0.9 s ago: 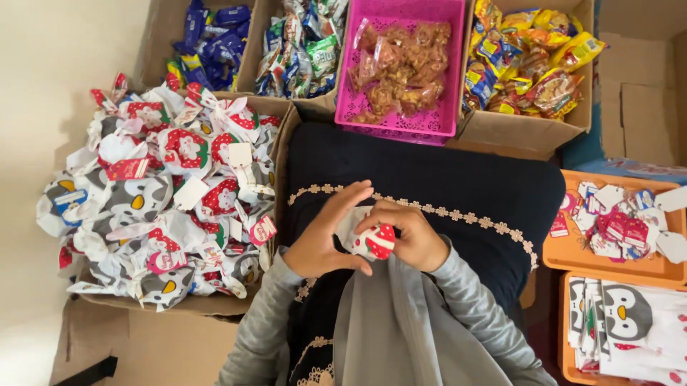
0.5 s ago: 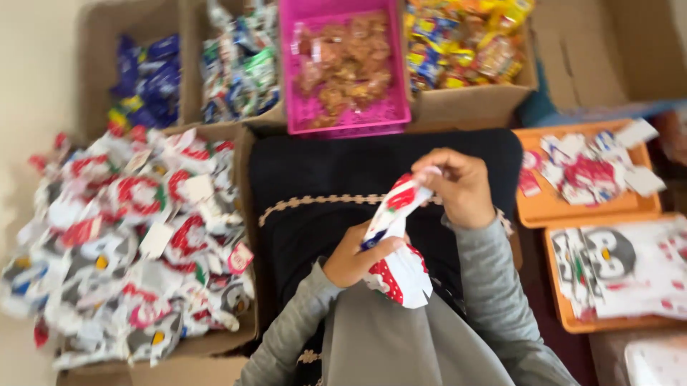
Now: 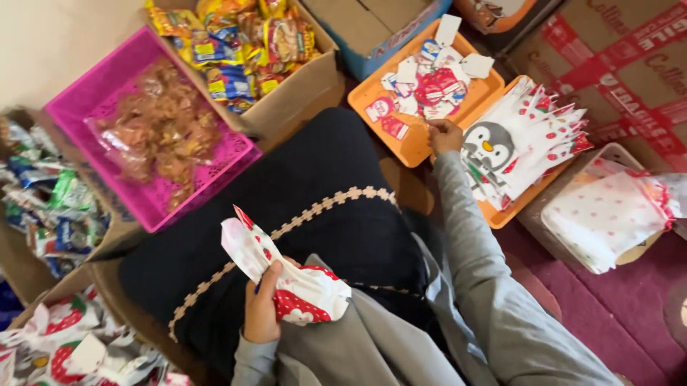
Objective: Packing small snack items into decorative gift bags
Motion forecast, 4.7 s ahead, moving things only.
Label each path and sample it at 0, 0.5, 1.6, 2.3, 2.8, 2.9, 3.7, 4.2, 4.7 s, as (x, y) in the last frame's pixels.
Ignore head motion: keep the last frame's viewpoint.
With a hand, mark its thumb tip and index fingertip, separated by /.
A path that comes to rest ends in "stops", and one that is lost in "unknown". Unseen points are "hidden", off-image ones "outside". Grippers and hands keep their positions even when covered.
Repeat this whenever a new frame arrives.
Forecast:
strawberry-print gift bag: (295, 284) (330, 229) (318, 218) (290, 269) (293, 281) (291, 281) (239, 294) (261, 290) (271, 282)
paper gift tag: hidden hidden hidden (300, 216) (278, 252) (276, 252) (274, 289) hidden hidden
pile of paper gift tags: (429, 84) (430, 77) (401, 114) (395, 123) stops
left hand: (278, 263)/(294, 267) (319, 206)/(325, 208) (308, 201)/(314, 200) (289, 247)/(289, 271) (294, 292)/(285, 270) (292, 289)/(283, 269) (237, 285)/(231, 270) (243, 290)/(247, 273) (249, 275)/(239, 249)
right hand: (433, 126)/(429, 122) (451, 78)/(473, 60) (422, 87)/(416, 75) (301, 216)/(293, 200) (275, 224)/(267, 235) (273, 221)/(265, 233) (242, 273)/(229, 265) (258, 268)/(248, 265) (272, 272)/(258, 276)

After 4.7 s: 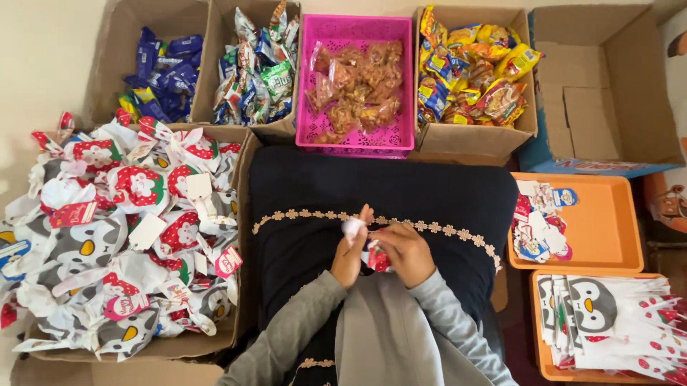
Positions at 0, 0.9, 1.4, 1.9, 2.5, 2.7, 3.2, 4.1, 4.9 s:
strawberry-print gift bag: (371, 249) (382, 253) (381, 245) (383, 237) (368, 228) (364, 233) (353, 222) (121, 269) hidden
paper gift tag: hidden hidden (404, 249) (396, 258) (384, 252) (374, 260) hidden hidden hidden
left hand: (363, 230)/(367, 206) (388, 239)/(386, 228) (380, 235)/(388, 234) (379, 241)/(379, 228) (374, 233)/(379, 231) (363, 229)/(357, 230) (314, 220)/(320, 228) (182, 277)/(143, 263) (337, 203)/(333, 178)
right hand: (379, 242)/(370, 236) (384, 243)/(384, 238) (401, 214)/(398, 206) (383, 216)/(396, 206) (385, 225)/(380, 230) (382, 221)/(379, 210) (425, 178)/(427, 171) (457, 154)/(473, 158) (494, 153)/(497, 150)

